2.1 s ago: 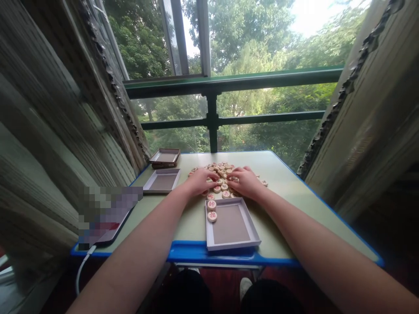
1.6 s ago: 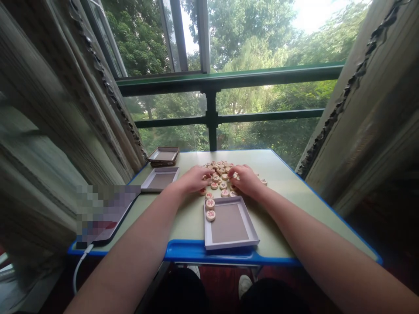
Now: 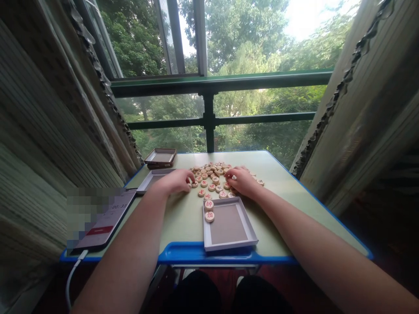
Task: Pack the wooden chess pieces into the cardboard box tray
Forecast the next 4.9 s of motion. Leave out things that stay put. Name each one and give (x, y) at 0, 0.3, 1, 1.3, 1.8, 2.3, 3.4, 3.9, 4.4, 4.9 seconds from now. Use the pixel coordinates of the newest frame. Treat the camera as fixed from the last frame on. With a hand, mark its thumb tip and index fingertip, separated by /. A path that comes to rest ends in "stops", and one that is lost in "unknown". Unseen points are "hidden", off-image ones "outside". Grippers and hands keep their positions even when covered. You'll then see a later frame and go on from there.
left hand: (188, 190)/(194, 183) (192, 192)/(198, 179) (206, 183)/(204, 179) (206, 183)/(205, 176) (210, 179)/(215, 177) (212, 182)/(212, 181) (208, 180)/(210, 179) (204, 172)/(209, 169) (213, 176)/(211, 179) (210, 174)/(207, 180)
right hand: (228, 178)/(225, 179) (231, 179)/(226, 182) (226, 179)/(226, 183) (225, 180)/(222, 177) (223, 180)/(220, 177) (222, 182)/(221, 182) (228, 181)/(223, 180) (236, 175)/(235, 177) (240, 178)/(234, 178) (243, 182)/(236, 179)

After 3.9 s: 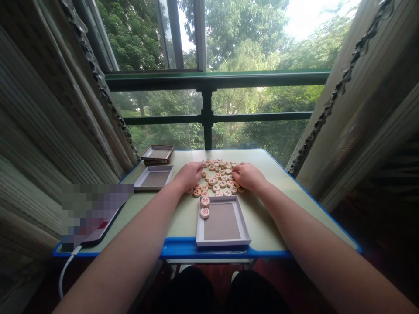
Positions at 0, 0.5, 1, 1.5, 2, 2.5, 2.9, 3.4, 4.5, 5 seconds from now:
left hand: (201, 169)/(206, 166) (210, 172)/(208, 176) (207, 171)/(205, 177) (210, 176)/(211, 176) (214, 177)/(214, 175) (215, 177)/(212, 176) (203, 181)/(200, 180) (210, 175)/(214, 169) (190, 168)/(189, 168) (186, 170)/(187, 167)
right hand: (234, 173)/(232, 174) (237, 176)/(231, 175) (240, 179)/(233, 176) (239, 175)/(236, 167) (230, 177)/(232, 174) (238, 178)/(233, 177) (234, 173)/(230, 174) (230, 175)/(230, 175) (228, 173)/(228, 172) (229, 172)/(230, 172)

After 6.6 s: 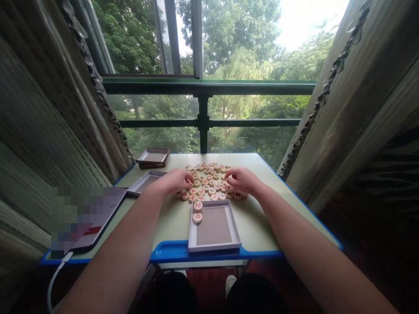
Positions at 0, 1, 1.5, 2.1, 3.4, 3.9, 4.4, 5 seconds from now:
left hand: (191, 187)/(193, 185) (207, 179)/(206, 175) (206, 177)/(206, 177) (207, 178)/(207, 179) (208, 178)/(211, 175) (212, 175)/(210, 180) stops
right hand: (228, 179)/(225, 180) (254, 192)/(246, 175) (251, 186)/(243, 178) (241, 178)/(240, 173) (228, 185)/(225, 184) (230, 182)/(226, 182) (223, 176)/(223, 175) (231, 171)/(224, 169)

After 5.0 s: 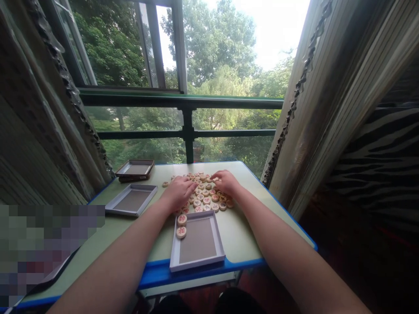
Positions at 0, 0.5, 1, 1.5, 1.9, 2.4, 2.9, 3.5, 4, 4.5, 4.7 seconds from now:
left hand: (196, 185)/(193, 191) (197, 186)/(194, 191) (195, 187)/(193, 193) (195, 189)/(194, 192) (194, 188)/(193, 193) (189, 183)/(189, 185) (185, 186)/(187, 186) stops
right hand: (216, 181)/(209, 179) (215, 183)/(212, 181) (219, 179)/(216, 178) (220, 181)/(214, 175) (213, 175)/(211, 172) (201, 170)/(202, 169) (207, 180)/(204, 179) (206, 183)/(203, 183) (200, 175)/(200, 173) unknown

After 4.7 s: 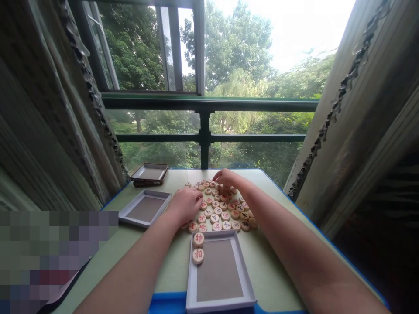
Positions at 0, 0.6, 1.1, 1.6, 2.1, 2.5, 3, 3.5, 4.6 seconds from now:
left hand: (202, 198)/(203, 201) (201, 197)/(201, 201) (200, 197)/(201, 201) (200, 197)/(200, 201) (199, 196)/(199, 198) (194, 195)/(196, 197) (179, 196)/(188, 188) (175, 193)/(184, 185) (182, 187)/(184, 188)
right hand: (217, 185)/(212, 181) (212, 179)/(208, 178) (213, 183)/(210, 178) (212, 187)/(210, 183) (209, 190)/(203, 186) (211, 188)/(205, 185) (200, 191)/(199, 190) (204, 185)/(200, 186) (203, 183)/(204, 186)

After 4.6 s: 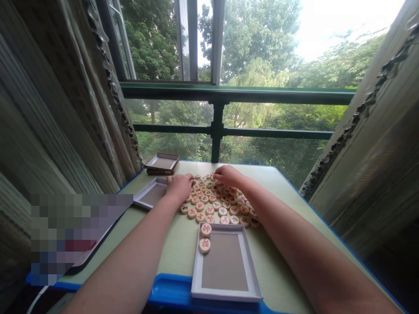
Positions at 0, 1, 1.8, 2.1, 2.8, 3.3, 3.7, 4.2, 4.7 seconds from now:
round wooden chess piece: (215, 177) (229, 176) stops
round wooden chess piece: hidden (279, 225) (279, 225) (278, 223) (276, 220) (272, 215) (269, 216) (274, 223) (269, 219)
left hand: (192, 178)/(194, 180) (203, 181)/(207, 182) (206, 183)/(209, 184) (211, 186)/(214, 187) (208, 186)/(212, 188) (208, 188)/(212, 189) (211, 189)/(214, 190) (233, 194)/(237, 193) (222, 191)/(221, 197)
right hand: (214, 176)/(214, 179) (237, 186)/(236, 186) (258, 187)/(254, 187) (269, 234)/(269, 227) (269, 218)/(273, 224) (265, 216)/(264, 213) (268, 207)/(267, 216) (275, 218)/(269, 213) (259, 190)/(252, 189)

